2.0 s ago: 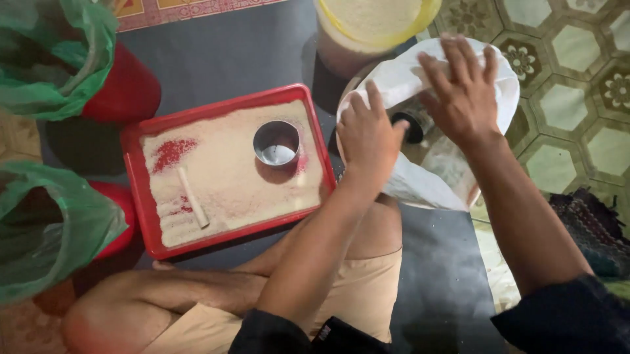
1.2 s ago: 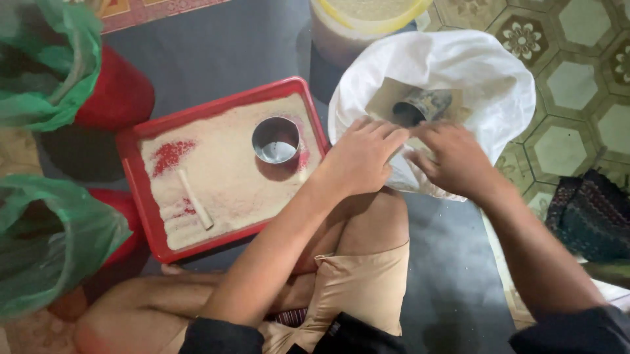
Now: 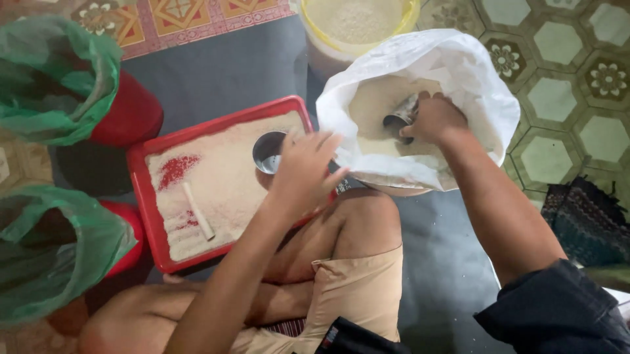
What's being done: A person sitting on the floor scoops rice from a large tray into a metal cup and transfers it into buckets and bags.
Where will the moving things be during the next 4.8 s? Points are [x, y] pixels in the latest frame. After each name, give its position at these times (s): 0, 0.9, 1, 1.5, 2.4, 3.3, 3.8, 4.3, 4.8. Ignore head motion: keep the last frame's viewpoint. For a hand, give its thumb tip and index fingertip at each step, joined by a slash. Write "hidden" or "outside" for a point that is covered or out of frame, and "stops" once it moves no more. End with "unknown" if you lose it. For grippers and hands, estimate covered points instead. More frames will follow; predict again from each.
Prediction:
metal scooping can: [407, 117] [378, 123] [379, 115] [259, 150] [144, 187] [404, 150] [385, 119] [271, 130] [199, 174]
white leveling stick: [198, 210] [165, 222] [164, 224] [165, 222] [186, 213] [187, 211] [184, 209] [176, 215] [173, 212]
left hand: [344, 170]/[336, 136] [198, 228]/[195, 222] [202, 230]/[199, 224] [210, 232]/[207, 225] [215, 232]/[208, 226] [207, 230]/[196, 225] [204, 228]/[191, 225] stops
right hand: [397, 133]/[425, 103] [403, 105]/[406, 123] [417, 98]/[409, 117] [327, 131]/[326, 132] [226, 180]/[231, 141] [396, 142]/[429, 138] [424, 115]/[406, 114] [342, 123]/[332, 109] [242, 186]/[249, 133]

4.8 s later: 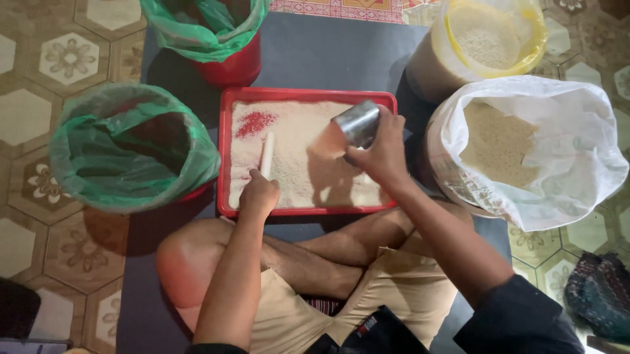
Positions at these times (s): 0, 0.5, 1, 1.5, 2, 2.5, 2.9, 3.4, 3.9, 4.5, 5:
metal scooping can: [356, 125] [362, 113] [537, 138] [481, 147] [505, 137] [506, 111] [378, 120] [341, 111] [529, 133] [471, 119] [476, 154]
right hand: [346, 153]/[375, 106] [357, 146]/[380, 108] [514, 153]/[574, 128] [465, 154]/[499, 138] [529, 139]/[515, 148] [543, 124]/[501, 117] [371, 130]/[394, 110] [335, 142]/[351, 105] [501, 144]/[565, 128] [459, 141]/[485, 104] [481, 152]/[483, 146]

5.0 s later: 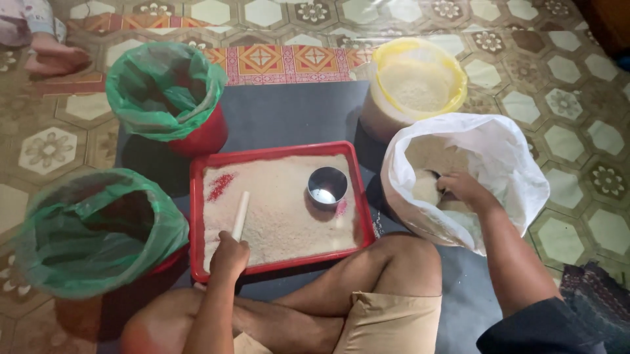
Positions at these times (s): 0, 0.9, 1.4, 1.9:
metal scooping can: [433, 187] [445, 148] [314, 172] [293, 174]
left hand: [241, 244]/[230, 240] [241, 246]/[232, 242] [246, 242]/[234, 239] [248, 238]/[240, 230]
right hand: [436, 184]/[438, 178] [472, 151]/[448, 150] [314, 179]/[322, 176] [300, 199]/[301, 165]

